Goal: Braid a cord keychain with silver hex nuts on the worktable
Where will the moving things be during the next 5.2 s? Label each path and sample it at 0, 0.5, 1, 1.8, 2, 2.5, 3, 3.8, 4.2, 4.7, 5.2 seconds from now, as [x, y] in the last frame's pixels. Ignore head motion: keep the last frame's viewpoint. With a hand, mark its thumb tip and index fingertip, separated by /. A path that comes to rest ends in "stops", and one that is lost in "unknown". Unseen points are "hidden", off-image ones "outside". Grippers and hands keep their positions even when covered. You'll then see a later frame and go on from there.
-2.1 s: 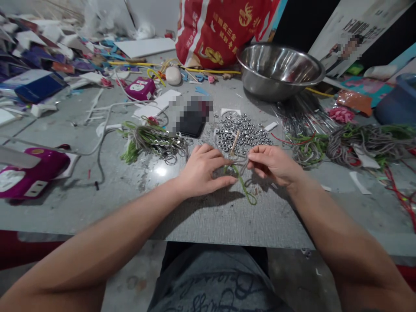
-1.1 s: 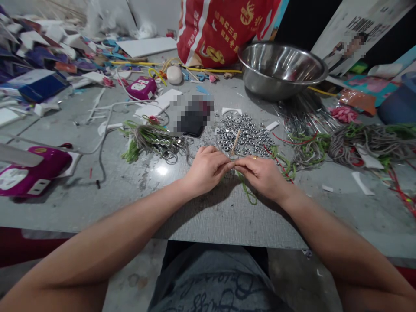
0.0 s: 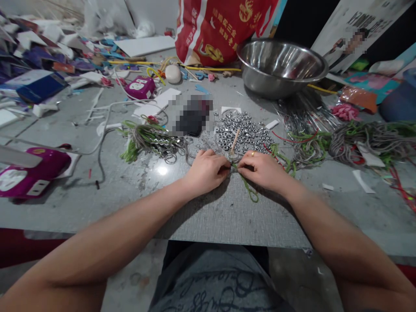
left hand: [226, 170]/[227, 169] [227, 171]/[227, 170] [227, 169]/[227, 170] [203, 161]/[200, 160] [203, 156]/[203, 160] [217, 149]/[217, 154] [222, 156]/[227, 152] [220, 164]/[228, 156] [229, 167]/[227, 174] [221, 159]/[219, 165] [236, 171]/[242, 156]
right hand: [240, 169]/[239, 174] [240, 170]/[240, 174] [236, 169]/[235, 172] [256, 153]/[255, 153] [253, 151]/[249, 153] [231, 166]/[228, 158] [230, 168]/[229, 167] [232, 166]/[228, 171] [231, 165]/[235, 176] [246, 159]/[250, 170] [229, 171]/[239, 181]

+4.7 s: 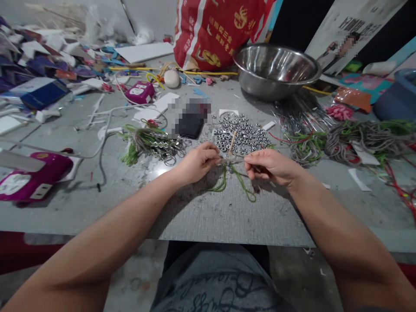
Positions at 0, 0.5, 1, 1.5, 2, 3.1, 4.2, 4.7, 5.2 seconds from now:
left hand: [219, 160]/[217, 166] [234, 172]/[240, 157] [228, 167]/[228, 172] [225, 165]/[225, 170] [227, 167]/[227, 172] [225, 168]/[227, 171] [222, 171]/[223, 173] stops
right hand: [243, 160]/[248, 170] [227, 171]/[237, 181] [230, 165]/[235, 175] [233, 161]/[238, 171] [228, 156]/[241, 173] [233, 170]/[235, 170] [230, 174]/[230, 171] [230, 173]/[229, 169] [232, 172]/[231, 175]

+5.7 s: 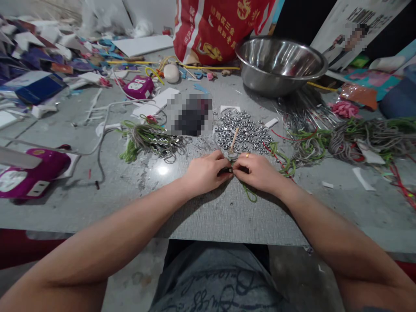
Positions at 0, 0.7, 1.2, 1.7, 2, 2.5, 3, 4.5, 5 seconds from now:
left hand: [229, 174]/[227, 169] [228, 174]/[228, 169] [228, 174]/[228, 169] [228, 174]/[228, 169] [235, 171]/[229, 164] [232, 168]/[230, 171] [229, 163]/[227, 172] [225, 170]/[227, 174] [226, 172]/[226, 175]
right hand: [235, 171]/[236, 174] [263, 164]/[264, 169] [269, 163]/[267, 165] [259, 145]/[259, 143] [244, 147]/[247, 146] [239, 151]/[240, 152] [234, 166]/[227, 165] [235, 170]/[236, 175] [233, 171]/[234, 175]

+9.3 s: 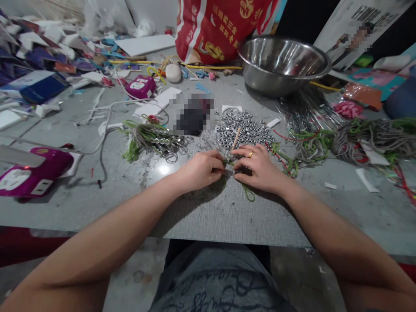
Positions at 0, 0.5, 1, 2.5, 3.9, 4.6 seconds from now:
left hand: [219, 172]/[223, 176] [224, 175]/[224, 170] [226, 172]/[225, 176] [196, 160]/[202, 160] [231, 172]/[226, 170] [227, 175]/[228, 172]
right hand: [235, 175]/[235, 172] [253, 162]/[250, 165] [248, 166]/[248, 170] [255, 165]/[256, 169] [234, 171]/[236, 173] [244, 189]/[241, 192]

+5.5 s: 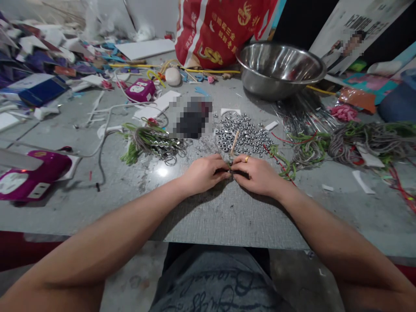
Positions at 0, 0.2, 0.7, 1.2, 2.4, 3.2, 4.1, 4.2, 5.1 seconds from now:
left hand: [229, 174]/[228, 173] [228, 174]/[227, 174] [228, 173]/[227, 173] [227, 172]/[227, 171] [229, 174]/[229, 171] [233, 189]/[239, 183] [220, 170]/[226, 171] [220, 169]/[225, 170] [232, 168]/[231, 166]
right hand: [235, 175]/[229, 173] [233, 173]/[233, 176] [233, 171]/[233, 173] [233, 170]/[234, 173] [237, 194]/[230, 154] [243, 164]/[236, 164] [234, 173]/[233, 173] [228, 181]/[226, 180] [237, 160]/[237, 161]

